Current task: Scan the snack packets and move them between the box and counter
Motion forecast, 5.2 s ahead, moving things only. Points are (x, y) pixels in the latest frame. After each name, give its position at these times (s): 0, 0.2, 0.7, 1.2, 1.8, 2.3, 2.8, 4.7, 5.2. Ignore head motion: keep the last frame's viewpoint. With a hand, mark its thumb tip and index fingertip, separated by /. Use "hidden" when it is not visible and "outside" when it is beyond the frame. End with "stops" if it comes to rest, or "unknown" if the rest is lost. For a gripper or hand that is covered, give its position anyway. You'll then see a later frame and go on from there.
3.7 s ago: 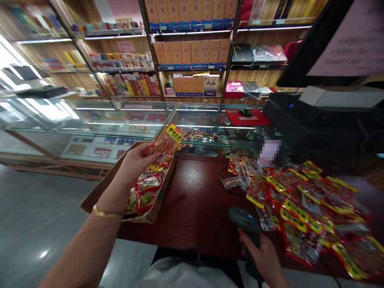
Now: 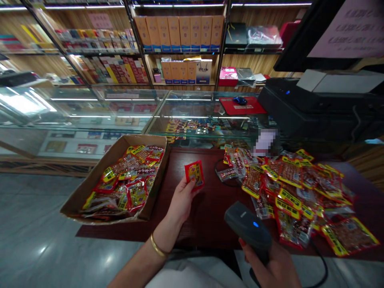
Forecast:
black handheld barcode scanner: (248, 227) (243, 226) (249, 224) (245, 217) (245, 218) (245, 217) (247, 207) hidden (244, 222)
small red-bordered snack packet: (194, 174) (197, 177) (200, 178) (210, 178) (210, 179) (213, 181) (216, 171) (281, 169) (281, 169)
yellow-ended snack packet: hidden hidden hidden hidden hidden hidden hidden (157, 174) (198, 192)
left hand: (197, 179)/(197, 174) (199, 181)/(199, 176) (200, 180)/(200, 177) (211, 179)/(211, 176) (211, 183)/(212, 178) (213, 184)/(213, 179) (219, 175)/(219, 167) (158, 183)/(160, 168) (198, 204)/(205, 183)
right hand: (243, 243)/(244, 247) (240, 239)/(241, 244) (244, 236)/(243, 237) (245, 231)/(242, 230) (243, 232)/(241, 229) (243, 230)/(241, 227) (243, 215)/(240, 221) unknown

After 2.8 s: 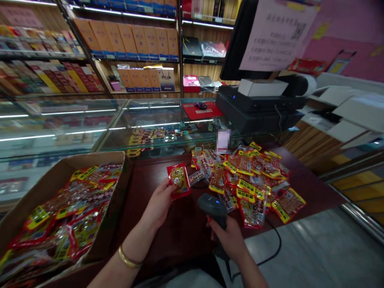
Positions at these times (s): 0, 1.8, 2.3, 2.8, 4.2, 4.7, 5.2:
black handheld barcode scanner: (213, 208) hidden (209, 226) (204, 217) hidden hidden (214, 214)
small red-bordered snack packet: (179, 181) (235, 165) stops
yellow-ended snack packet: hidden (104, 202) (163, 207) (162, 211) hidden hidden hidden
left hand: (181, 185)/(182, 175) (105, 214)/(109, 194) (164, 221)/(171, 195) (165, 212)/(169, 192) (62, 197)/(63, 195) unknown

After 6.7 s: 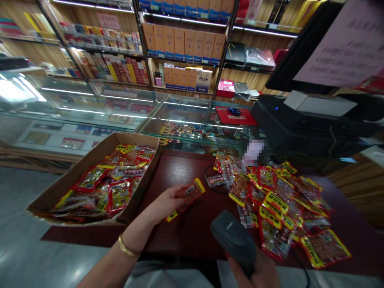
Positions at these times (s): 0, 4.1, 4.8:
black handheld barcode scanner: (234, 238) (221, 242) (223, 211)
wide yellow-ended snack packet: hidden (182, 190) (201, 174)
left hand: (188, 204)/(195, 190) (170, 204)/(181, 184) (201, 184)/(202, 165)
right hand: (229, 248)/(227, 245) (217, 260)/(216, 248) (221, 219)/(214, 221)

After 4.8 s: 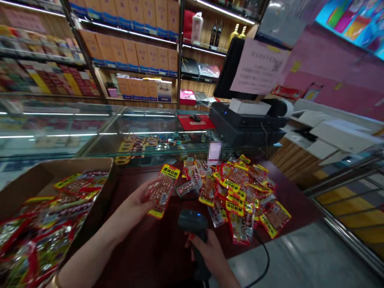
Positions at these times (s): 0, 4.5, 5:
small red-bordered snack packet: (11, 232) (145, 190) (149, 190)
left hand: (161, 203)/(164, 181) (148, 188)/(154, 183) (149, 187)/(159, 185)

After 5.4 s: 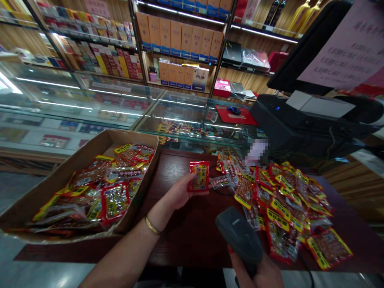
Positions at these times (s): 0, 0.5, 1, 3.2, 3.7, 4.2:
black handheld barcode scanner: hidden (246, 215) (248, 219) (246, 219) (236, 223) (233, 226)
small red-bordered snack packet: (199, 176) (201, 175) (298, 182) (295, 190) stops
left hand: (197, 173)/(206, 175) (202, 176)/(202, 171) (303, 183)/(305, 178) unknown

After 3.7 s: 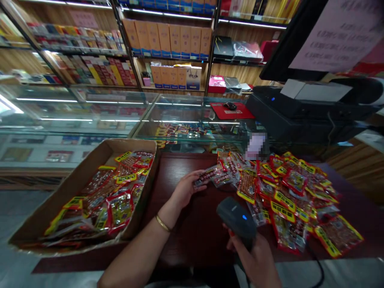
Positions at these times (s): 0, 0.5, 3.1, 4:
black handheld barcode scanner: (237, 218) (235, 221) (248, 218) (238, 224)
right hand: (229, 229)/(227, 234) (229, 237)/(230, 235) (244, 230)/(239, 227) (236, 239)/(235, 233)

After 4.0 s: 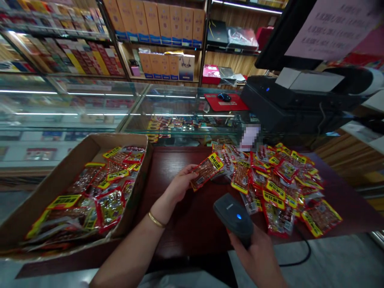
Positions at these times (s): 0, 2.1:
left hand: (201, 175)/(201, 170) (92, 176)/(98, 167)

